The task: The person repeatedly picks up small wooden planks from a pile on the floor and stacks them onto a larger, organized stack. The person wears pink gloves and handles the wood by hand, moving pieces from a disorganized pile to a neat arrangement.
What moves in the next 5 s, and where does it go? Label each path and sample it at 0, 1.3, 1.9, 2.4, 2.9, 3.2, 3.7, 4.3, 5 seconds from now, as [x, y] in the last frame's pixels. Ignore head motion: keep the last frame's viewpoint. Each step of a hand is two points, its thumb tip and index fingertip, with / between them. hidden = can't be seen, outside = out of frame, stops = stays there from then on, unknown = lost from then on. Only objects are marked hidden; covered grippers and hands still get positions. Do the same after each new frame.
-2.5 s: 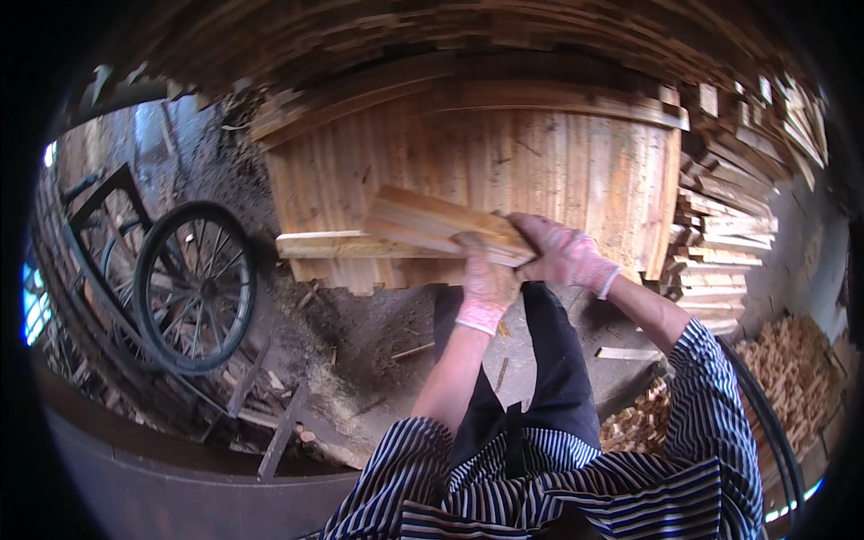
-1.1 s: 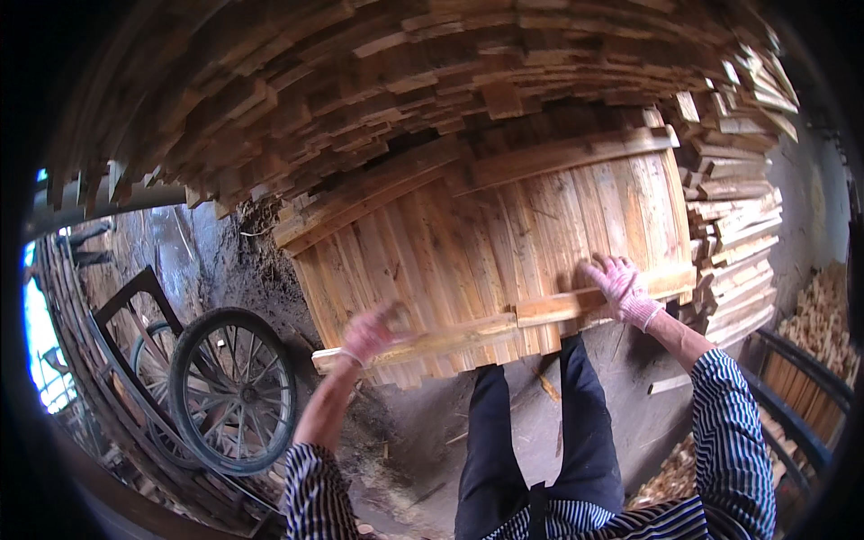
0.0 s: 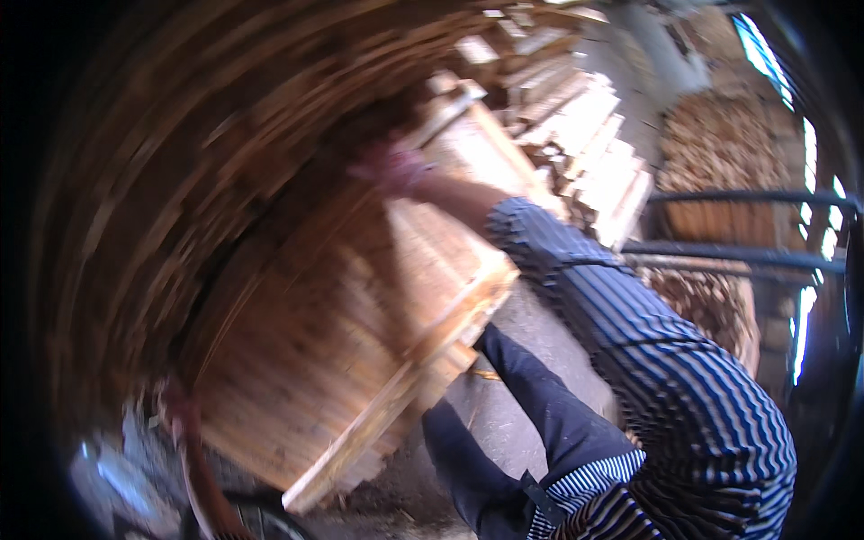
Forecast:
bunch of about five wooden planks: hidden [640, 212] [637, 202] [639, 238] [665, 250] [678, 219] [483, 252] [356, 334] [301, 407]
left hand: [199, 369]/[182, 345] [608, 209]/[592, 228] [650, 207]/[630, 213] [659, 244]/[637, 255] [696, 279]/[659, 264] [710, 290]/[671, 249] [530, 347]/[479, 303] [431, 391]/[423, 371] [286, 440]/[286, 438]
right hand: [401, 184]/[377, 163] [646, 221]/[648, 243] [641, 231]/[625, 232] [645, 264]/[625, 262] [672, 289]/[647, 277] [696, 308]/[651, 246] [574, 308]/[539, 199] [507, 358]/[458, 257] [346, 381]/[337, 336]

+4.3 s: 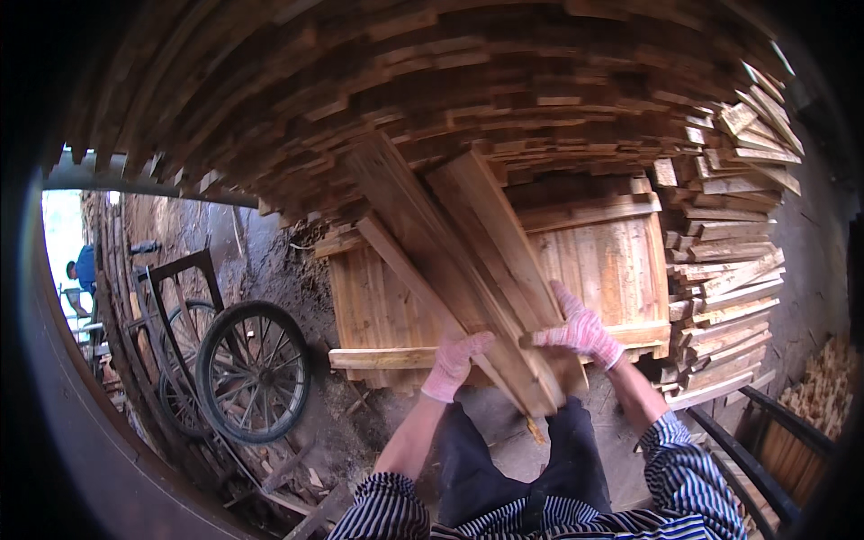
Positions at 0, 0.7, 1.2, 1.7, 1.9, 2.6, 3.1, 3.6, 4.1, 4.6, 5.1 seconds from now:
bunch of about five wooden planks: [466, 277] [375, 308] [363, 311] [373, 308] [367, 312] [372, 309] [349, 305] [338, 296] [336, 299] [328, 299] [334, 294]
left hand: [477, 342]/[483, 332] [366, 323]/[366, 323] [339, 312]/[340, 311] [350, 309]/[355, 306] [332, 302]/[336, 301] [344, 298]/[329, 287] [341, 288]/[334, 281] stops
right hand: [526, 343]/[549, 282] [437, 316]/[454, 286] [422, 325]/[437, 291] [435, 322]/[450, 300] [438, 322]/[451, 300] [439, 319]/[453, 298] [385, 324]/[392, 291] [350, 310]/[369, 284] [384, 316]/[390, 285] [419, 291]/[433, 264] [358, 296]/[374, 271]

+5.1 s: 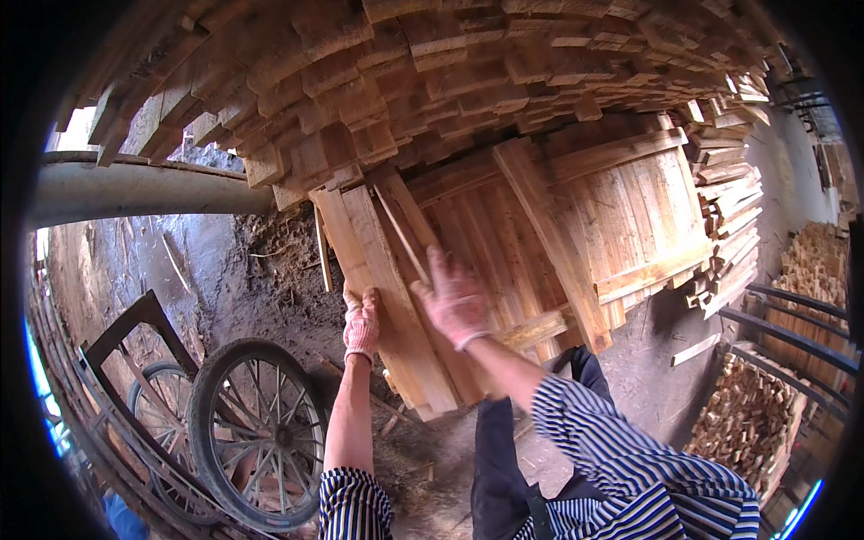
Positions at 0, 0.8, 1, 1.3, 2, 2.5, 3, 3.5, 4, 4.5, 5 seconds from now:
bunch of about three wooden planks: hidden hidden hidden hidden [741, 220] [750, 232] [745, 228] [745, 250] [772, 180] [697, 184] [638, 268]
left hand: [369, 288]/[347, 281] [362, 291]/[343, 281] [329, 308]/[314, 298] [370, 287]/[330, 285] [710, 207]/[697, 212] [753, 249]/[738, 259] [745, 246]/[731, 227] [751, 285]/[735, 274] [776, 270]/[758, 226] [716, 215]/[708, 196] [636, 297]/[615, 288]
right hand: [422, 286]/[438, 245] [433, 274]/[447, 242] [402, 294]/[410, 248] [587, 318]/[592, 290] [730, 227]/[731, 236] [752, 250]/[740, 253] [742, 249]/[728, 254] [741, 277]/[730, 273] [782, 244]/[768, 215] [708, 215]/[707, 184] [660, 259]/[651, 224]

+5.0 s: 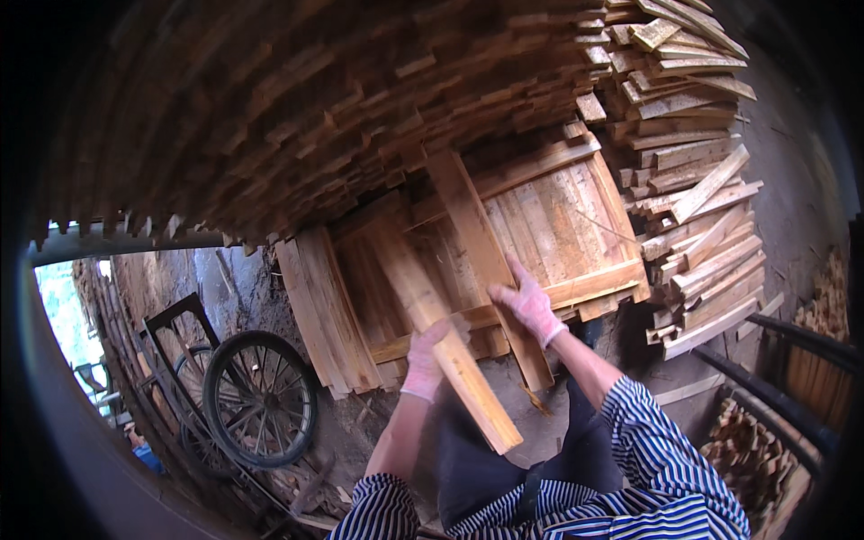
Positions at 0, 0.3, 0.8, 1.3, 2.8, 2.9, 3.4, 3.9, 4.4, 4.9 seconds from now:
bunch of about three wooden planks: [466, 300] [413, 304] [380, 316] [351, 311] hidden hidden hidden hidden hidden hidden
bunch of pale wooden planks: hidden hidden hidden hidden [712, 244] [712, 244] [727, 256] [725, 266] [705, 301] [687, 296]
left hand: [444, 326]/[443, 316] [359, 338]/[355, 330] [331, 317]/[345, 315] [338, 318]/[356, 314] [615, 248]/[609, 233] [673, 246]/[663, 244] [704, 268]/[687, 281] [710, 292]/[694, 277] [692, 323]/[672, 318] [689, 318]/[667, 304]
right hand: [488, 291]/[510, 253] [464, 264]/[488, 229] [411, 301]/[428, 266] [337, 330]/[355, 297] [656, 285]/[680, 286] [694, 270]/[716, 279] [719, 273]/[713, 285] [714, 287]/[709, 291] [692, 327]/[677, 321] [680, 317]/[663, 307]

